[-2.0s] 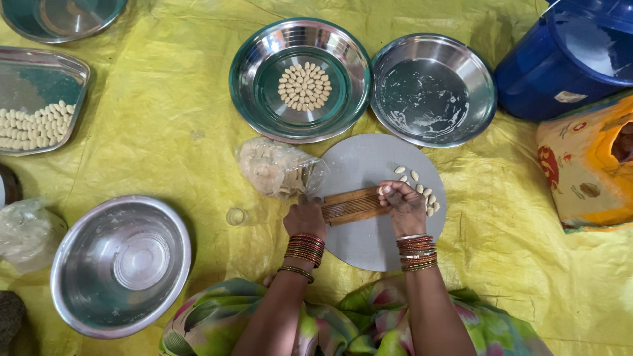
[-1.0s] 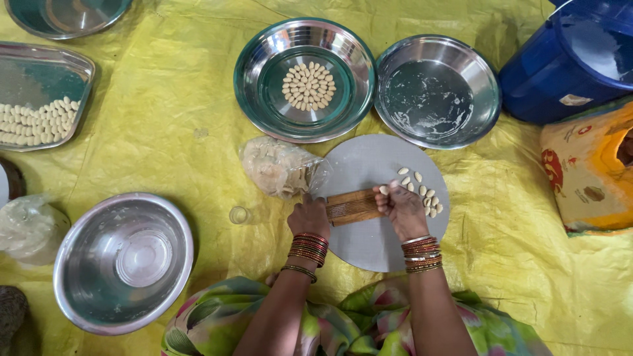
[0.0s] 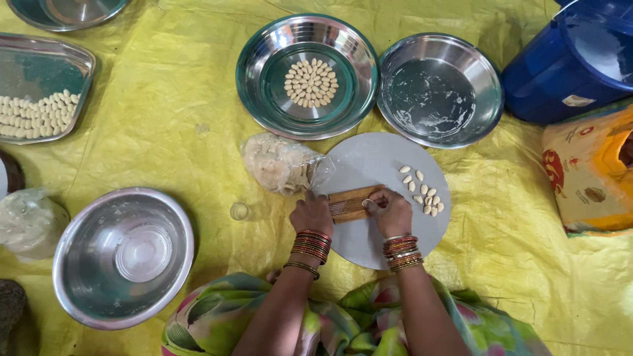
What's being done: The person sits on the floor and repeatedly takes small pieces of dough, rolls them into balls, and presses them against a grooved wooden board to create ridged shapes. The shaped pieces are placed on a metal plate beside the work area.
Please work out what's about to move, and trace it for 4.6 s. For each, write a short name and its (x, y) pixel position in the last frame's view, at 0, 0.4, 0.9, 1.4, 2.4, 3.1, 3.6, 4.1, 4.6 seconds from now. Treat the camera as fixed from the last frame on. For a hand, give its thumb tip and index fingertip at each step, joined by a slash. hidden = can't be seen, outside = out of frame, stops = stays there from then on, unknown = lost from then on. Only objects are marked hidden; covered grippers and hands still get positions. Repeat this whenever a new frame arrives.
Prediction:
large dough lump: hidden hidden hidden hidden hidden hidden (338, 203) (345, 224) (348, 224)
small dough piece: (367, 203) (371, 203) (377, 201) (381, 201) (385, 200) (412, 188) hidden hidden hidden
left hand: (321, 211)/(322, 206) (321, 211)/(321, 205) (320, 211)/(321, 206) (321, 213)/(320, 207) (319, 209)/(320, 207) (320, 213)/(320, 207) (359, 198)/(348, 188) (344, 186)/(356, 179) (359, 198)/(351, 171)
right hand: (366, 203)/(373, 200) (371, 203)/(377, 199) (379, 202)/(383, 199) (386, 201)/(388, 199) (387, 195)/(395, 196) (413, 195)/(414, 188) (375, 206)/(377, 184) (355, 213)/(350, 203) (366, 201)/(360, 195)

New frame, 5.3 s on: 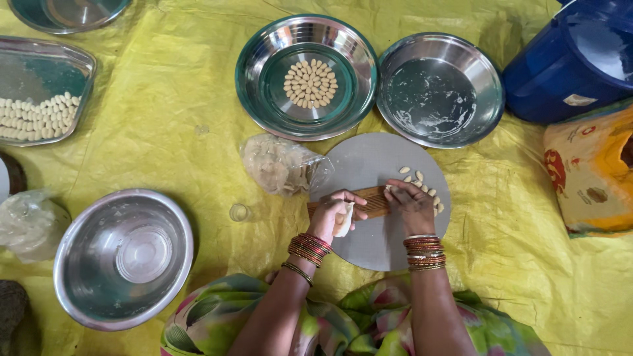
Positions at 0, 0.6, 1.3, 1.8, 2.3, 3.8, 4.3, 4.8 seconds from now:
small dough piece: (389, 188) (392, 191) (397, 191) (391, 202) (391, 202) (366, 204) (372, 203) (377, 202)
left hand: (345, 201)/(362, 203) (339, 207)/(342, 211) (321, 215)/(323, 206) (321, 214)/(322, 209) (323, 216)/(324, 209) stops
right hand: (397, 187)/(391, 184) (399, 186)/(395, 188) (402, 184)/(397, 185) (392, 188)/(387, 190) (392, 188)/(386, 189) (365, 204)/(371, 201) (376, 202)/(378, 198) (379, 202)/(387, 198)

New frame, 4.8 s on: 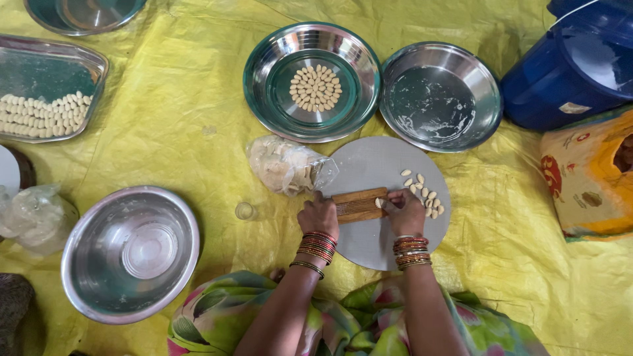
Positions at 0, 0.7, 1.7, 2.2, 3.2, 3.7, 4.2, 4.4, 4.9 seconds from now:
small dough piece: (379, 203) (380, 204) (422, 194) hidden hidden hidden hidden hidden hidden
left hand: (326, 220)/(324, 213) (323, 220)/(324, 211) (326, 216)/(325, 210) (353, 186)/(355, 182) (363, 199)/(368, 183) (348, 201)/(358, 193) (341, 208)/(347, 212) (350, 211)/(337, 204) (321, 217)/(322, 209)
right hand: (381, 203)/(389, 199) (387, 199)/(390, 199) (424, 194)/(426, 190) (402, 197)/(404, 185) (366, 205)/(362, 198) (398, 191)/(399, 187) stops

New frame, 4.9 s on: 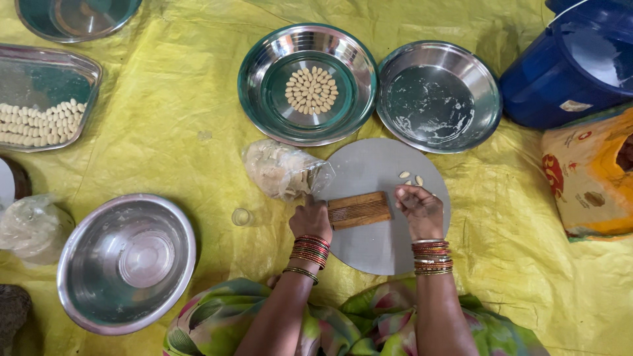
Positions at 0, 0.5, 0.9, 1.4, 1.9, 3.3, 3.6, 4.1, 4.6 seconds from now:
small dough piece: (400, 195) (396, 201) (392, 199) (390, 199) (361, 211) (378, 205) (381, 203) (381, 204) (388, 201)
right hand: (400, 190)/(399, 189) (398, 192)/(393, 191) (396, 192)/(394, 191) (388, 196)/(389, 193) (362, 210)/(363, 207) (383, 205)/(384, 201) (386, 203)/(389, 199) (389, 196)/(392, 196) (387, 204)/(391, 198)

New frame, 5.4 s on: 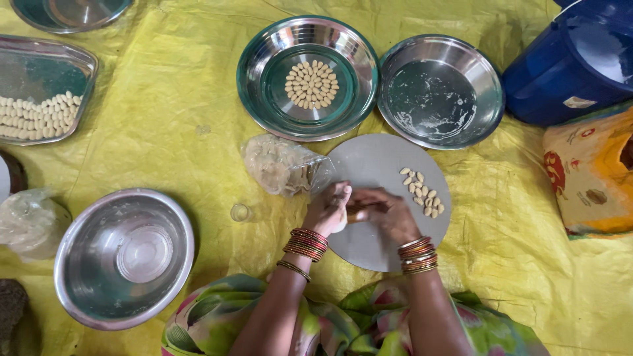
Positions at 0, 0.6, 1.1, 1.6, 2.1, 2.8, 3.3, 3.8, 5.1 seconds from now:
small dough piece: hidden hidden hidden (390, 193) (394, 189) (392, 190) (392, 195) (390, 196) (363, 206)
left hand: (350, 188)/(351, 185) (346, 188)/(371, 195) (353, 200)/(353, 181) (347, 206)/(359, 196) (340, 220)/(321, 202) (319, 215)/(321, 204) (320, 213)/(323, 204) (320, 216)/(323, 206) (323, 219)/(321, 213)
right hand: (359, 215)/(358, 194) (357, 214)/(352, 204) (364, 202)/(360, 196) (389, 191)/(390, 185) (393, 191)/(393, 185) (393, 187)/(389, 189) (394, 192)/(394, 189) (389, 193)/(388, 191) (363, 204)/(370, 203)

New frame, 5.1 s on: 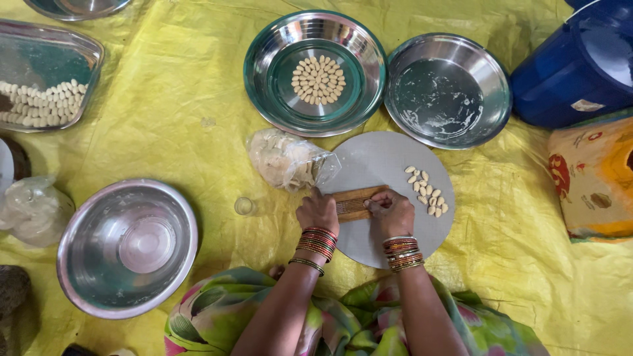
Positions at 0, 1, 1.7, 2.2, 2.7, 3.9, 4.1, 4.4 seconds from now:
small dough piece: (368, 204) (380, 201) (384, 199) (377, 203) (391, 197) (398, 176) stops
left hand: (326, 216)/(324, 210) (327, 220)/(323, 211) (326, 217)/(323, 209) (326, 213)/(325, 207) (326, 215)/(324, 209) (363, 191)/(365, 177) (365, 190)/(366, 170) (360, 206)/(360, 168)
right hand: (367, 202)/(374, 201) (382, 201)/(387, 199) (389, 199)/(392, 199) (375, 203)/(393, 193) (391, 198)/(392, 192) (366, 201)/(362, 194) (370, 197)/(366, 191) (386, 186)/(386, 181)

